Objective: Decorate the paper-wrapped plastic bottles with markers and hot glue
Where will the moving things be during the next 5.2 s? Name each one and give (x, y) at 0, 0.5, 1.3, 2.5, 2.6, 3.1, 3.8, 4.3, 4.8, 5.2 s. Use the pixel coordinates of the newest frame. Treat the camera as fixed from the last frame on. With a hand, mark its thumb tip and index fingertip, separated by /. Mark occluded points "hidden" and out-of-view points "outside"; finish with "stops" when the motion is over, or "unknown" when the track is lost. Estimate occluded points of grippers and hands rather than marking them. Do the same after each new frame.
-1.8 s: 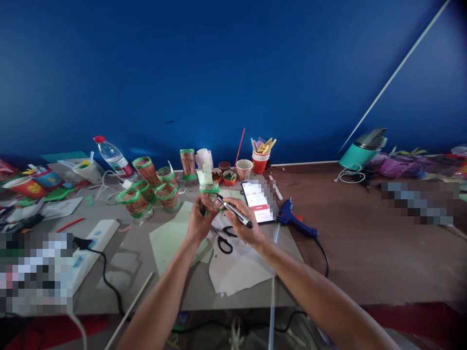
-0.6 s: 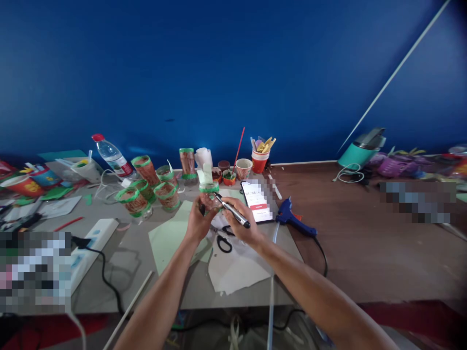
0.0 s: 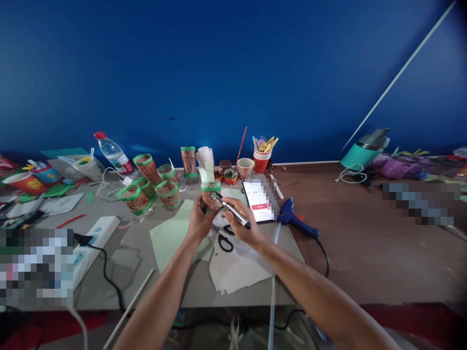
black and white marker: (234, 212) (238, 207) (242, 203) (243, 202) (244, 202) stops
left hand: (219, 205)/(209, 195) (218, 204)/(211, 196) (218, 205)/(216, 197) (218, 207)/(219, 203) (218, 207)/(218, 204) (218, 207)/(219, 198) stops
right hand: (225, 212)/(221, 201) (231, 206)/(227, 198) (234, 200)/(231, 195) (236, 200)/(232, 194) (237, 199)/(233, 194) (238, 196)/(234, 193) stops

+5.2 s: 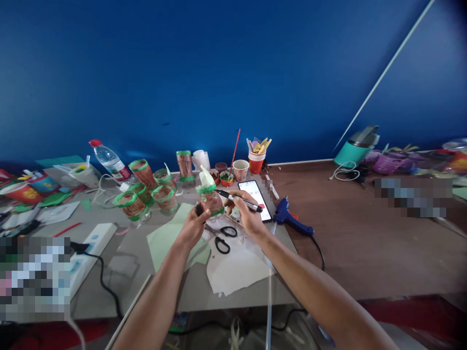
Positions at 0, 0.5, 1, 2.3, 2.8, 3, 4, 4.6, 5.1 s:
brown paper-wrapped bottle with green trim and pale paper top: (210, 198) (210, 198) (210, 197) (209, 198) (209, 197) (201, 194) stops
black and white marker: (240, 201) (238, 202) (238, 202) (239, 202) (238, 203) (230, 218) (217, 230) (219, 228) (228, 218)
left hand: (213, 209)/(217, 200) (213, 209)/(217, 201) (213, 210)/(217, 202) (212, 209)/(212, 202) (212, 209)/(213, 202) (206, 204)/(203, 204) (207, 206)/(202, 203) (209, 206)/(204, 204) (209, 205)/(207, 197)
right hand: (234, 197)/(229, 195) (233, 198)/(229, 196) (233, 198)/(229, 196) (232, 202)/(233, 195) (230, 203)/(230, 195) (221, 221)/(217, 210) (210, 233)/(204, 220) (212, 231)/(206, 217) (220, 223)/(217, 207)

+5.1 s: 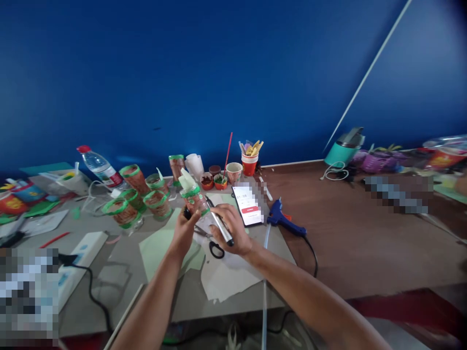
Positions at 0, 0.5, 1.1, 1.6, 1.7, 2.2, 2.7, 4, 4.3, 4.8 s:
black and white marker: (220, 223) (220, 220) (220, 221) (221, 219) (222, 219) (225, 214) (231, 206) (232, 200) stops
right hand: (212, 228)/(208, 212) (214, 223)/(209, 211) (214, 222)/(209, 212) (214, 223)/(209, 211) (215, 222)/(209, 211) (218, 214)/(215, 206) (226, 203)/(222, 200) (231, 195)/(232, 203) (231, 195)/(232, 205) (227, 202)/(230, 196)

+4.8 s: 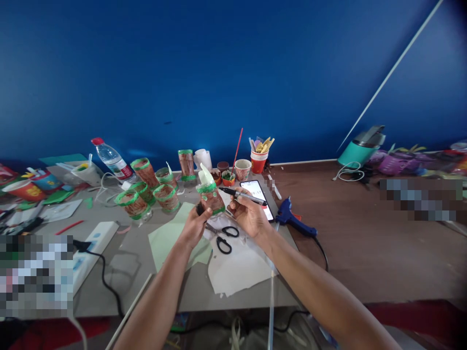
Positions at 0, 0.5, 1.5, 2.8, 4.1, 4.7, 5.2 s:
brown paper-wrapped bottle with green trim and pale paper top: (211, 197) (211, 197) (213, 197) (213, 198) (207, 196) (185, 191) (188, 192)
black and white marker: (243, 196) (242, 197) (243, 196) (244, 196) (241, 196) (231, 208) (225, 214)
black marker cap: (200, 209) (201, 210) (202, 209) (202, 209) (198, 208) (183, 205) (187, 207)
left hand: (213, 208)/(213, 204) (215, 208)/(215, 202) (216, 209)/(216, 203) (215, 209)/(216, 202) (211, 205)/(210, 201) (196, 198)/(191, 192) (200, 200)/(194, 193)
right hand: (237, 198)/(240, 192) (235, 200)/(238, 193) (236, 199)/(239, 193) (236, 199)/(239, 193) (240, 190)/(240, 198) (224, 216)/(220, 199) (224, 225)/(215, 209)

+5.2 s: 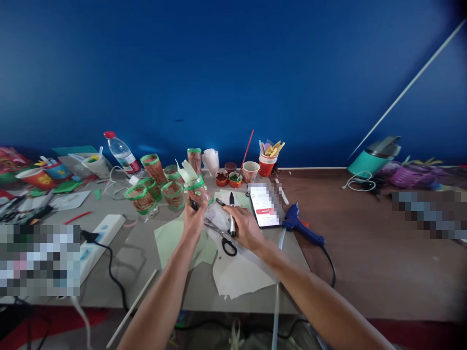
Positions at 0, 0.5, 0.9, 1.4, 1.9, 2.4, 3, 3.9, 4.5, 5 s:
brown paper-wrapped bottle with green trim and pale paper top: (196, 191) (204, 194) (201, 194) (201, 193) (204, 195) (210, 195) (221, 200) (231, 206) stops
black and white marker: (232, 215) (233, 215) (229, 219) (231, 220) (234, 216) (239, 214) (251, 204) stops
black marker cap: (194, 205) (199, 207) (197, 207) (196, 207) (199, 208) (202, 208) (211, 211) (218, 216) stops
left hand: (208, 199)/(202, 192) (212, 202)/(206, 197) (211, 202)/(205, 197) (210, 203)/(204, 196) (212, 203)/(206, 198) (215, 202)/(213, 197) (224, 209)/(225, 200) (233, 217)/(231, 207) (233, 215)/(230, 210) (234, 217)/(232, 203)
right hand: (230, 226)/(222, 209) (231, 225)/(222, 208) (229, 228)/(219, 214) (229, 225)/(220, 215) (231, 222)/(222, 209) (234, 217)/(228, 204) (242, 206)/(245, 190) stops

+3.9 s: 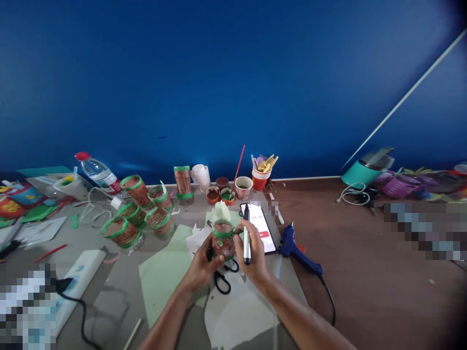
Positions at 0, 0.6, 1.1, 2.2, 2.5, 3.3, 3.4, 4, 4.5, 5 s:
brown paper-wrapped bottle with green trim and pale paper top: (223, 238) (222, 238) (224, 238) (208, 229) (209, 230) (209, 230) (210, 230) (212, 232) stops
black and white marker: (247, 235) (246, 235) (246, 235) (244, 237) (244, 236) (244, 248) (243, 251) (242, 251) (246, 236) (247, 235)
black marker cap: (209, 253) (208, 252) (210, 253) (197, 243) stops
left hand: (226, 254)/(224, 238) (225, 252)/(222, 242) (227, 256)/(224, 233) (210, 242)/(212, 230) (210, 243)/(212, 228) (210, 243)/(213, 232) (210, 243)/(213, 232) (212, 246)/(216, 231) stops
right hand: (238, 236)/(240, 221) (239, 235)/(238, 222) (238, 236)/(239, 221) (237, 236)/(237, 224) (235, 239)/(236, 225) (240, 252)/(230, 236) (238, 254)/(227, 240) (233, 250)/(227, 239) (245, 231)/(235, 229) (246, 228)/(237, 229)

